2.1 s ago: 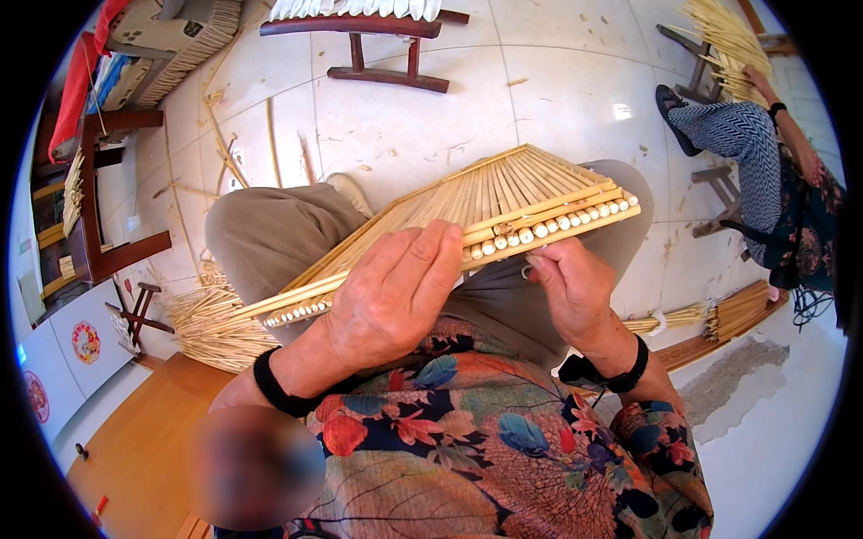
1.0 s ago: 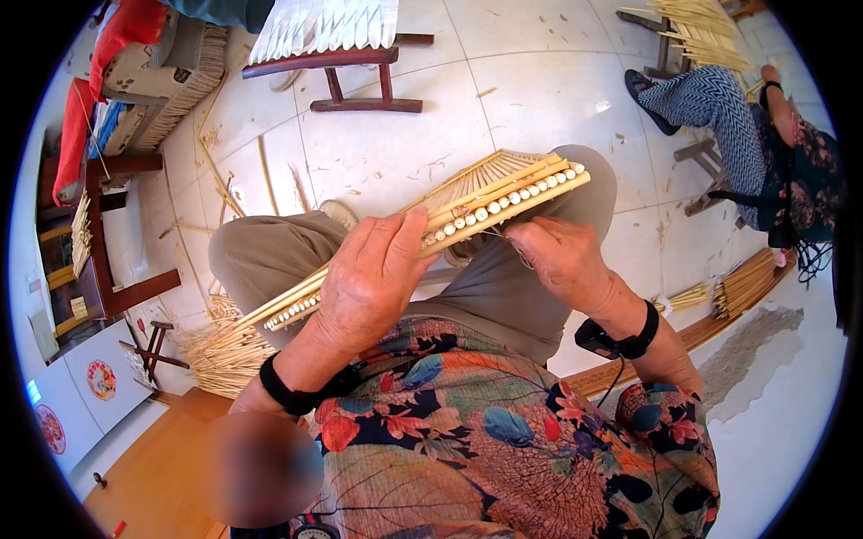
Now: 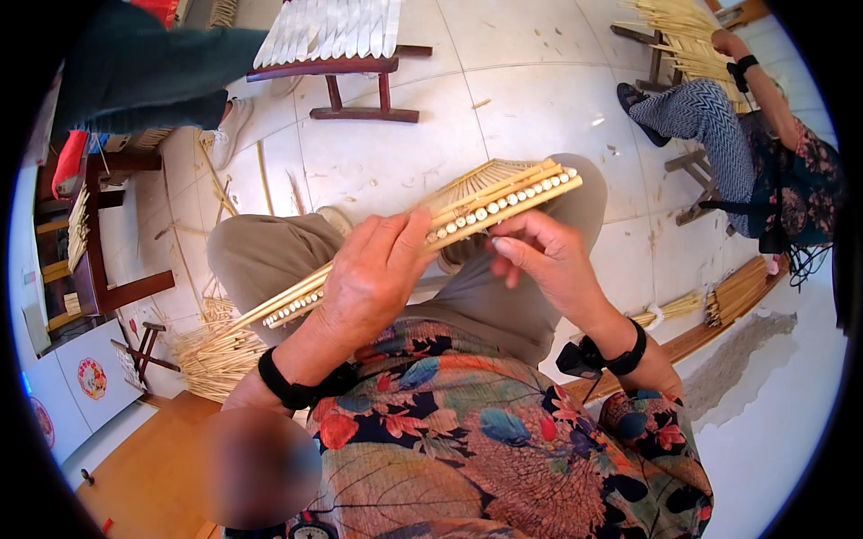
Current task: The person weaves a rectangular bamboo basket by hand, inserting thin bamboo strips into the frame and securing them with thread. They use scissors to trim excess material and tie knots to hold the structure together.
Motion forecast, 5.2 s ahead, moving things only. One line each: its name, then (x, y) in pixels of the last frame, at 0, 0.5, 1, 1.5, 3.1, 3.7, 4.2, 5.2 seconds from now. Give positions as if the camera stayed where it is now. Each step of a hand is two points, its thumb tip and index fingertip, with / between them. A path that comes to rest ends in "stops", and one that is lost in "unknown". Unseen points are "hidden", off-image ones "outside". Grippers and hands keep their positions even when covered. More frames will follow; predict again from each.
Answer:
woven bamboo basket: (448, 216) (452, 212) (472, 206) (466, 231) (491, 221) stops
long thin bamboo strip: (317, 278) (323, 280) (344, 280) (359, 302) (416, 354) (463, 302) (483, 296) (480, 280)
needle with white thread: (488, 236) (511, 248) (555, 186) (535, 199) (581, 277) (552, 282) (520, 318) (525, 291)
left hand: (420, 259)/(428, 210) (413, 257)/(422, 214) (450, 256)/(459, 209) (435, 277)/(440, 249) (412, 363)/(423, 355) (452, 311)/(468, 297) (472, 309)/(489, 287) (464, 290)/(487, 275)
right hand: (499, 245)/(488, 235) (532, 247)/(527, 241) (558, 210)/(558, 200) (545, 219)/(548, 207) (481, 359)/(469, 328) (530, 331)/(531, 325) (525, 322)/(520, 305) (510, 321)/(496, 284)

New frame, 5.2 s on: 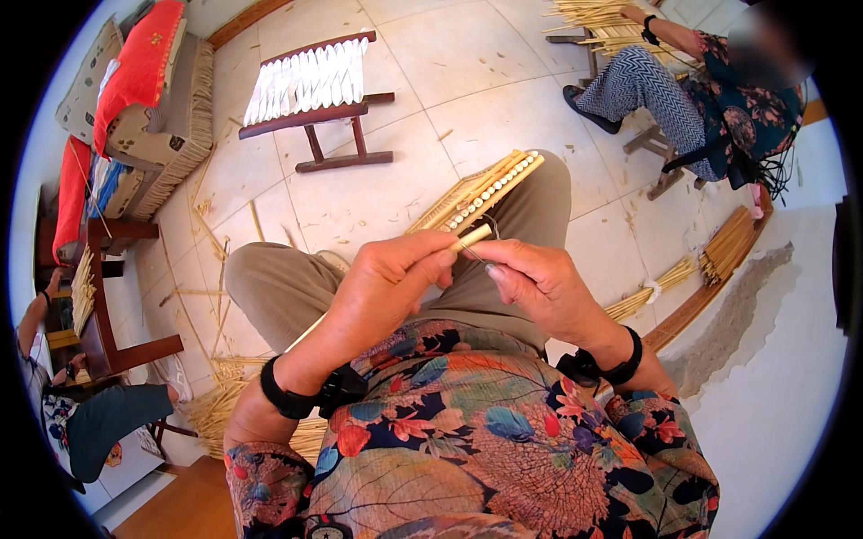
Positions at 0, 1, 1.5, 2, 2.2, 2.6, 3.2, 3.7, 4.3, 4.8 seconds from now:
long thin bamboo strip: (456, 245) (449, 233) (445, 234) (452, 235) (454, 236) (462, 239) (427, 214) (430, 217) (452, 232) (450, 190)
blue-handled scissors: hidden hidden hidden hidden hidden hidden hidden (530, 273) (544, 271) (555, 269)
needle with white thread: (491, 236) (480, 251) (474, 248) (476, 248) (477, 249) (486, 260) (493, 278) (497, 289) stops
left hand: (443, 254)/(462, 242) (434, 243)/(455, 228) (432, 245)/(445, 233) (441, 252)/(450, 233) (443, 255)/(447, 234) (452, 258)/(454, 242) (412, 232)/(423, 218) (432, 236)/(439, 226) (444, 244)/(453, 225) (439, 205)/(456, 200)
right hand: (491, 276)/(469, 244) (485, 270)/(463, 229) (485, 266)/(465, 243) (488, 264)/(474, 250) (488, 263)/(474, 249) (492, 263)/(478, 250) (502, 298)/(492, 285) (541, 288)/(543, 278) (520, 289)/(526, 277) (543, 272)/(550, 267)

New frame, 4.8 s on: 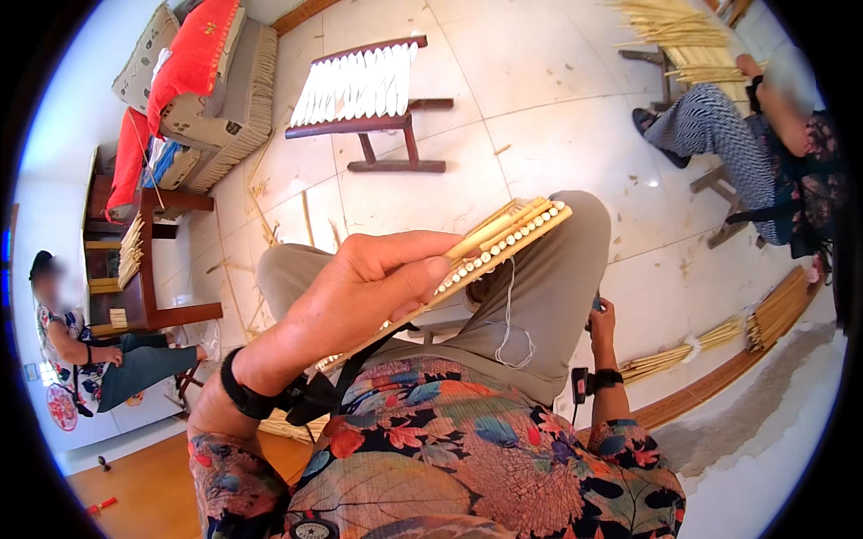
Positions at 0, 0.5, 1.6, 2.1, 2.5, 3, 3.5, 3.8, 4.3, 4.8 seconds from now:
long thin bamboo strip: (458, 249) (382, 207) (520, 285) (561, 308) (572, 320) (585, 327) (540, 334) (438, 321) (425, 295) (486, 322)
blue-handled scissors: (596, 303) (640, 279) (549, 331) (571, 349) (573, 358) (582, 363) (594, 334) (573, 314) hidden hidden
left hand: (441, 269)/(466, 258) (345, 246)/(397, 249) (504, 303)/(516, 282) (544, 317)/(548, 308) (557, 327)/(555, 320) (583, 328)/(563, 330) (528, 339)/(544, 333) (431, 334)/(446, 323) (417, 316)/(438, 299) (472, 339)/(483, 342)
right hand: (582, 304)/(591, 300) (616, 300)/(631, 271) (521, 387)/(542, 309) (537, 386)/(563, 321) (547, 384)/(565, 338) (560, 385)/(569, 363) (585, 343)/(599, 338) (565, 329)/(575, 322) (576, 327)/(579, 322) (512, 337)/(508, 321)

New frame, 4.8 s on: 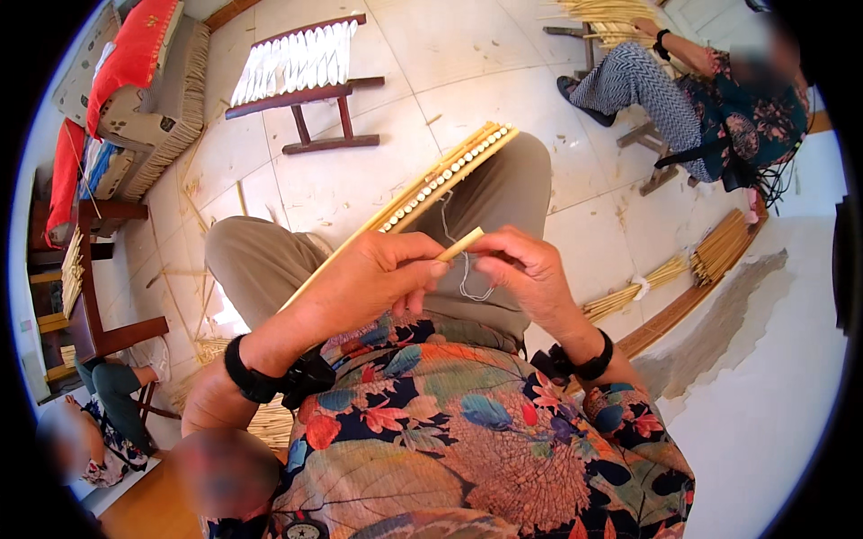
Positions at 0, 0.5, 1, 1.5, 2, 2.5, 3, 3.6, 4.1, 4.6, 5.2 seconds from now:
long thin bamboo strip: (448, 252) (405, 258) (398, 261) (413, 250) (416, 230) (413, 228) (415, 237) (410, 230) (410, 243) stops
needle with white thread: (467, 276) (467, 276) (466, 268) (454, 253) (444, 260) (447, 258) (443, 260) (442, 244) (440, 255) stops
left hand: (438, 267)/(449, 273) (392, 271)/(408, 265) (399, 276)/(407, 261) (404, 267)/(423, 243) (403, 246)/(420, 220) (399, 246)/(419, 220) (403, 254)/(410, 247) (396, 250)/(396, 241) (397, 266)/(396, 242) (394, 266)/(393, 242) (398, 267)/(400, 244)
right hand: (476, 266)/(469, 250) (447, 241)/(432, 225) (477, 263)/(473, 257) (473, 262)/(463, 246) (451, 258)/(431, 231) (447, 257)/(427, 233) (448, 259)/(436, 250) (456, 267)/(443, 260) (454, 278)/(440, 268) stops

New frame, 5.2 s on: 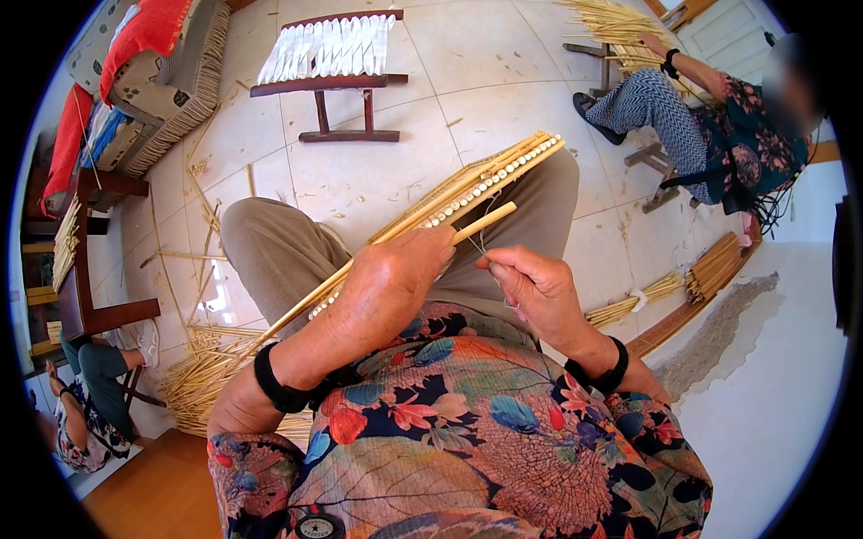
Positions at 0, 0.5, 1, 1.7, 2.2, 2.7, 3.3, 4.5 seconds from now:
long thin bamboo strip: (461, 234) (463, 231) (457, 222) (456, 226) (459, 230) (455, 240) (447, 273) (323, 276)
needle with white thread: (481, 251) (482, 247) (481, 241) (476, 239) (449, 221) (496, 206) (494, 222) (506, 186)
left hand: (446, 258)/(446, 236) (446, 256)/(449, 230) (440, 246)/(446, 224) (438, 252)/(444, 225) (446, 259)/(447, 247) (445, 261)/(443, 257) (435, 293)/(434, 283) (450, 248)/(454, 232)
right hand: (493, 269)/(479, 265) (489, 259)/(473, 257) (484, 250)/(471, 244) (483, 254)/(470, 247) (471, 247)/(460, 238) (466, 257)/(452, 246) (472, 287)/(466, 276) (524, 194)/(511, 186)

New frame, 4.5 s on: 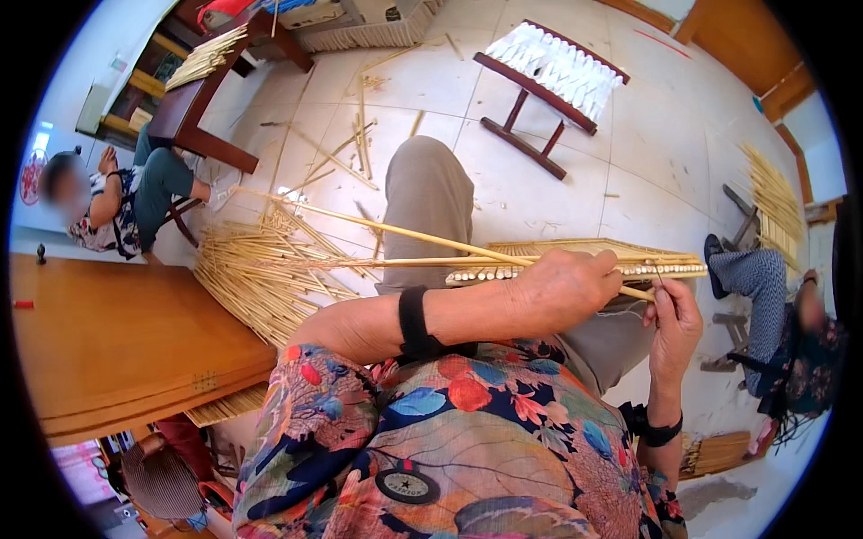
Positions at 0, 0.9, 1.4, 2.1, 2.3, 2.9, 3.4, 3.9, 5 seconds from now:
woven bamboo basket: (573, 253) (573, 253) (592, 260) (552, 252) (554, 253) (578, 262) (618, 253) stops
long thin bamboo strip: (472, 249) (582, 278) (560, 263) (448, 278) (451, 281) (474, 269) (598, 278) (625, 323) (645, 321)
needle with white thread: (658, 276) (656, 278) (673, 259) (662, 251) (659, 248) (649, 242) (624, 320) (629, 334) (629, 334)
left hand: (588, 296)/(599, 285) (559, 284)/(569, 276) (538, 265)/(551, 258) (562, 289)/(570, 275) (565, 294)/(575, 278) (555, 272)/(557, 266) (580, 276)/(586, 270) (616, 319)/(614, 323) (644, 319)/(637, 321)
right hand: (657, 289)/(652, 277) (663, 281)/(659, 272) (675, 275)/(679, 263) (645, 261)/(644, 253) (646, 263)/(645, 255) (663, 261)/(660, 253) (594, 367)/(594, 356) (617, 379)/(624, 372) (581, 366)/(586, 360)

